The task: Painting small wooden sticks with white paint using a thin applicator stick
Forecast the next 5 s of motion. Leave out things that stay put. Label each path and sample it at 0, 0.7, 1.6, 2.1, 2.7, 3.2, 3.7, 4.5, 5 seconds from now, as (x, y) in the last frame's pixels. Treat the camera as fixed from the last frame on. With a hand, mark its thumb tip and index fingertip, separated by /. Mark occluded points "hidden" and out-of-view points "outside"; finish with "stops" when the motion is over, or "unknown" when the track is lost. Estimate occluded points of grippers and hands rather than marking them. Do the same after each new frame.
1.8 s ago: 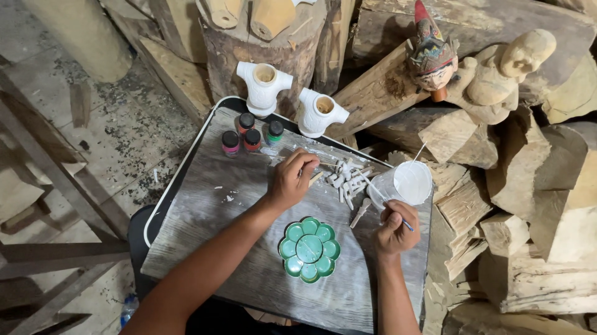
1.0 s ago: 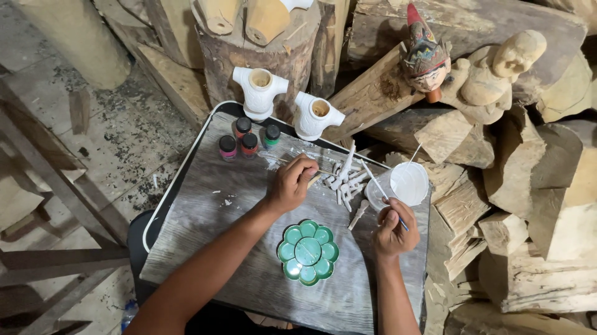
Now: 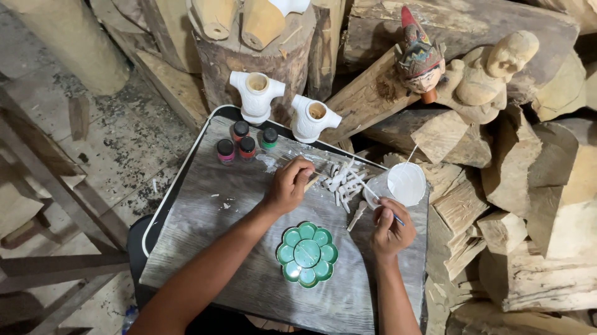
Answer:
thin paintbrush: (379, 198) (380, 203) (379, 200) (382, 194) (380, 197) (378, 207) (385, 211) (368, 208) (359, 207)
thin wooden skewer: (297, 165) (297, 166) (297, 166) (298, 166) (298, 165) (298, 166) (299, 167) (308, 175) (303, 177)
left hand: (308, 167)/(313, 171) (307, 166)/(312, 171) (307, 165)/(312, 170) (307, 166)/(312, 171) (308, 166)/(313, 171) (307, 165)/(312, 170) (310, 167)/(314, 171) (333, 184)/(332, 183) (328, 184)/(329, 183)
right hand: (390, 208)/(383, 202) (394, 211)/(385, 206) (392, 206)/(383, 202) (397, 205)/(388, 199) (394, 208)/(385, 202) (387, 212)/(381, 208) (398, 218)/(389, 213) (363, 208)/(363, 202) (359, 213)/(360, 212)

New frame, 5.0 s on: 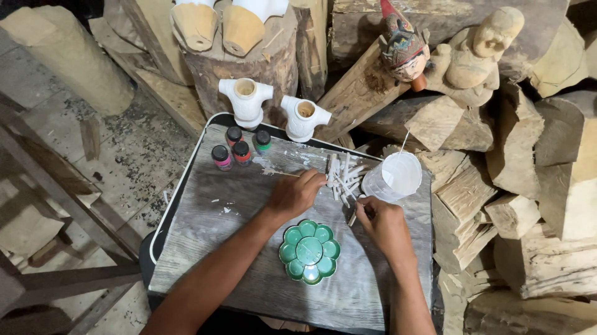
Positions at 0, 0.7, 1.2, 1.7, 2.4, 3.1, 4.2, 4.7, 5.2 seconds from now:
left hand: (323, 181)/(325, 180) (325, 182)/(320, 186) (326, 184)/(317, 189) (326, 183)/(315, 191) (327, 184)/(318, 189) (327, 184)/(319, 189) (327, 184)/(316, 187) (324, 183)/(319, 185) (321, 176)/(311, 178)

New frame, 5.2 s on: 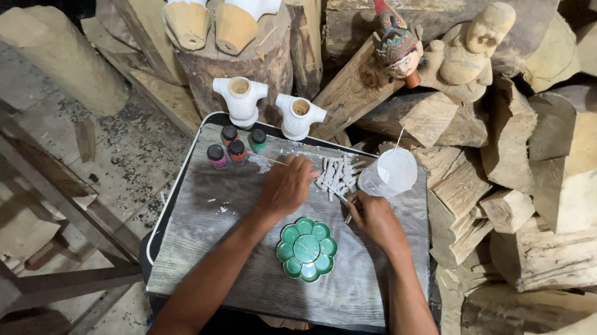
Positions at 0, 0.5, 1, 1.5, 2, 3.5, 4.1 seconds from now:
thin paintbrush: (345, 200) (354, 189) (355, 189) (363, 185) (387, 179) (361, 185) (351, 185)
thin wooden skewer: (288, 166) (283, 167) (301, 181) (309, 192) (274, 186) (276, 181) (275, 178)
small bare wooden piece: hidden (313, 185) (329, 187) (335, 187) (353, 170) (345, 178) (338, 180)
left hand: (315, 175)/(306, 177) (303, 188)/(301, 183) (323, 188)/(316, 194) (323, 209)/(310, 197) (311, 184)/(313, 180) (314, 175)/(318, 171) (311, 175)/(316, 174)
right hand: (349, 207)/(350, 204) (357, 194)/(357, 191) (341, 193)/(345, 179) (349, 195)/(354, 192) (360, 186)/(364, 181) (347, 192)/(350, 172) (340, 194)/(343, 171)

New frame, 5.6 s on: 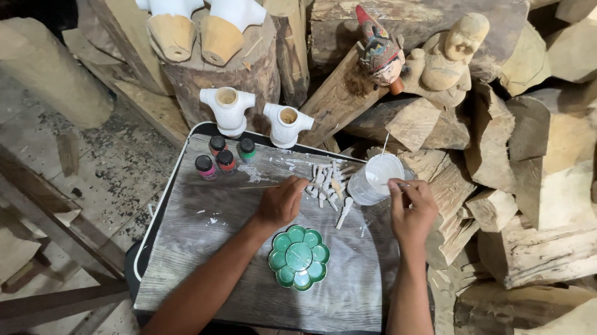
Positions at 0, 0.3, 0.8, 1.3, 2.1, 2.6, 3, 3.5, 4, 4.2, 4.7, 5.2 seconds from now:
thin paintbrush: (398, 183) (395, 184) (414, 183) (429, 192) (392, 202) (380, 209) (382, 204) (378, 203) (379, 207) (377, 207) (371, 206) (363, 205)
small bare wooden piece: (337, 186) (339, 182) (337, 180) (336, 173) (339, 172) (341, 173) (341, 170) (344, 172) (343, 172) (342, 173) (342, 172) (345, 178)
right hand: (390, 181)/(392, 182) (386, 180)/(389, 183) (413, 178)/(414, 180) (429, 187)/(421, 187) (414, 212)/(400, 205) (397, 213)/(382, 209) (401, 210)/(386, 205) (392, 208)/(379, 204) (395, 212)/(381, 209) (390, 212)/(376, 210) (380, 213)/(370, 207) (370, 211)/(360, 205)

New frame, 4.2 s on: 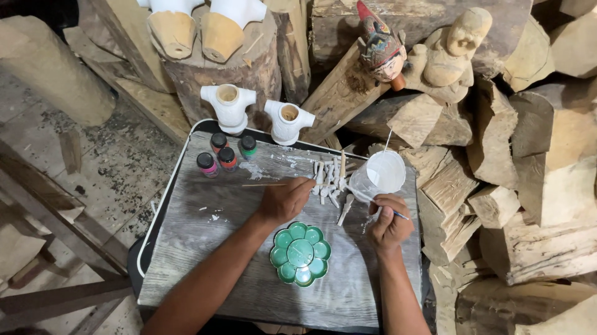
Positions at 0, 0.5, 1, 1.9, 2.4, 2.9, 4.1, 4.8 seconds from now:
thin paintbrush: (377, 202) (371, 202) (363, 201) (353, 200) (349, 200) (354, 204) (360, 203) (401, 182)
small bare wooden piece: (342, 168) (342, 168) (346, 173) (341, 171) (336, 166) (333, 170) (334, 172) (327, 174)
right hand: (390, 208)/(376, 205) (380, 208)/(370, 203) (370, 206)/(360, 200) (354, 205)/(350, 200) (351, 207)/(346, 201) (354, 212)/(348, 205) (362, 213)/(357, 205) (408, 177)/(406, 180)

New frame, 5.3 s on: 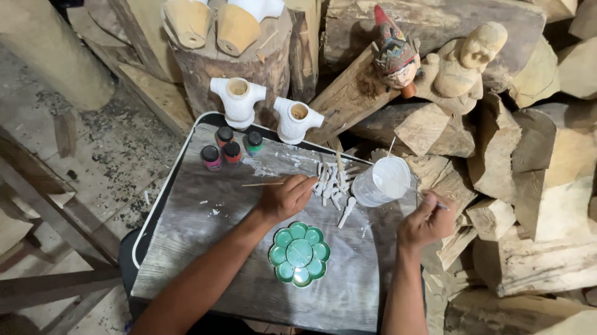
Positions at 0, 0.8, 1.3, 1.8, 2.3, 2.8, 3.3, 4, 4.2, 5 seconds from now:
thin paintbrush: (427, 198) (381, 212) (375, 204) (376, 216) (375, 212) (370, 218) (365, 207) (368, 204) (369, 201) (365, 194)
thin wooden skewer: (283, 183) (285, 185) (284, 186) (283, 185) (284, 185) (285, 185) (292, 187) (295, 187) (293, 185) (290, 182)
right hand: (433, 194)/(424, 193) (393, 218)/(380, 212) (384, 212)/(374, 206) (384, 222)/(373, 215) (382, 223)/(373, 213) (374, 228)/(364, 217) (367, 213)/(360, 207) (373, 205)/(364, 202) (373, 206)/(363, 203) (371, 201)/(364, 196)

